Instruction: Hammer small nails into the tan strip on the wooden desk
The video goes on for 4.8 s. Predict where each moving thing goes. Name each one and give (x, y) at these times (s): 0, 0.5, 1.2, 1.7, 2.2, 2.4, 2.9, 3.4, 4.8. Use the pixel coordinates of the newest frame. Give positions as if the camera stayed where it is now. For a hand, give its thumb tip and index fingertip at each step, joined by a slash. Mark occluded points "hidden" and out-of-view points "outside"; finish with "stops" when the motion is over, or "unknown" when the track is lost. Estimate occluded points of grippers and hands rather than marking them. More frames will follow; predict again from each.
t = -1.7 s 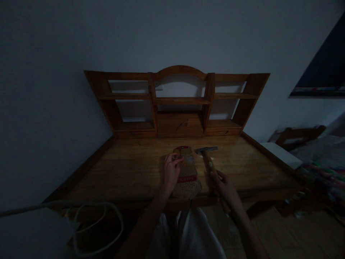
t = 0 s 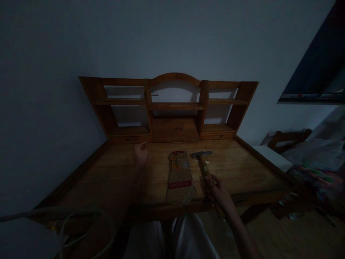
right hand: (206, 177)/(204, 176) (208, 176)/(204, 176) (204, 173)/(205, 174) (206, 168)/(207, 172) (205, 168)/(206, 172) (205, 168)/(206, 172) (205, 168)/(206, 172) (205, 168)/(206, 173) (207, 196)/(209, 180)

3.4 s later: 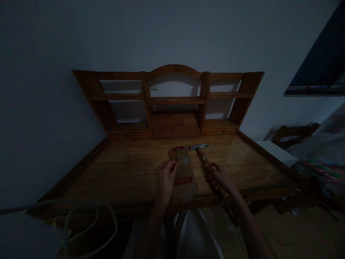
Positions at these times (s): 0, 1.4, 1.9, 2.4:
wooden-handled hammer: (207, 163) (204, 167) (189, 175) (188, 177)
right hand: (207, 164)/(207, 168) (208, 193)/(210, 176) (197, 202)/(197, 180) (197, 203)/(196, 181)

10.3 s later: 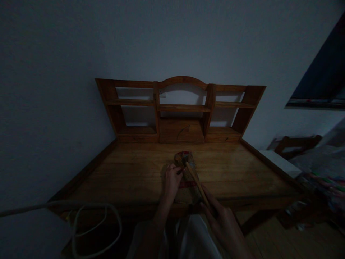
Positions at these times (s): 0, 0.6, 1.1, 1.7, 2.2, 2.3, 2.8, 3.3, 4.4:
wooden-handled hammer: (196, 181) (196, 181) (197, 184) (200, 182) (203, 183) (207, 180) (212, 172) stops
left hand: (183, 171)/(184, 173) (183, 171)/(182, 176) (183, 171)/(183, 176) (183, 172)/(182, 176) (182, 170)/(184, 171) (183, 170)/(184, 166) (184, 171)/(187, 163) (184, 171)/(187, 163) (191, 172)/(188, 159)
right hand: (206, 205)/(204, 188) (205, 207)/(203, 188) (207, 209)/(205, 192) (208, 209)/(207, 189) (209, 206)/(208, 188) (212, 200)/(211, 184) (214, 183)/(214, 173) (213, 181)/(212, 173) (212, 181)/(211, 173)

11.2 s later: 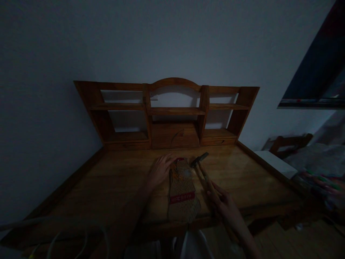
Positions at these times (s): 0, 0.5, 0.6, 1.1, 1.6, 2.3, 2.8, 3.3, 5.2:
wooden-handled hammer: (209, 183) (209, 183) (209, 183) (210, 184) (209, 182) (210, 183) (210, 184) (210, 184) (187, 166)
left hand: (168, 166)/(177, 157) (170, 166)/(178, 158) (170, 167)/(178, 158) (169, 155)/(176, 151) (173, 158)/(181, 160) stops
right hand: (210, 191)/(208, 181) (210, 190)/(208, 181) (210, 190)/(209, 181) (210, 191)/(208, 181) (211, 190)/(208, 180) (211, 190)/(208, 181) (211, 191)/(209, 181) (211, 191)/(209, 181) (191, 179)/(188, 166)

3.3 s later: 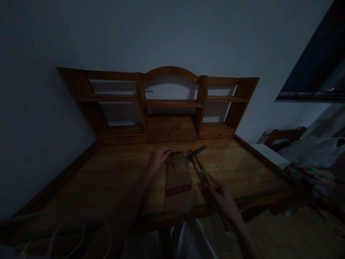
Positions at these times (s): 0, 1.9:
wooden-handled hammer: (206, 176) (184, 160)
right hand: (207, 183)/(205, 174) (188, 172)/(185, 159)

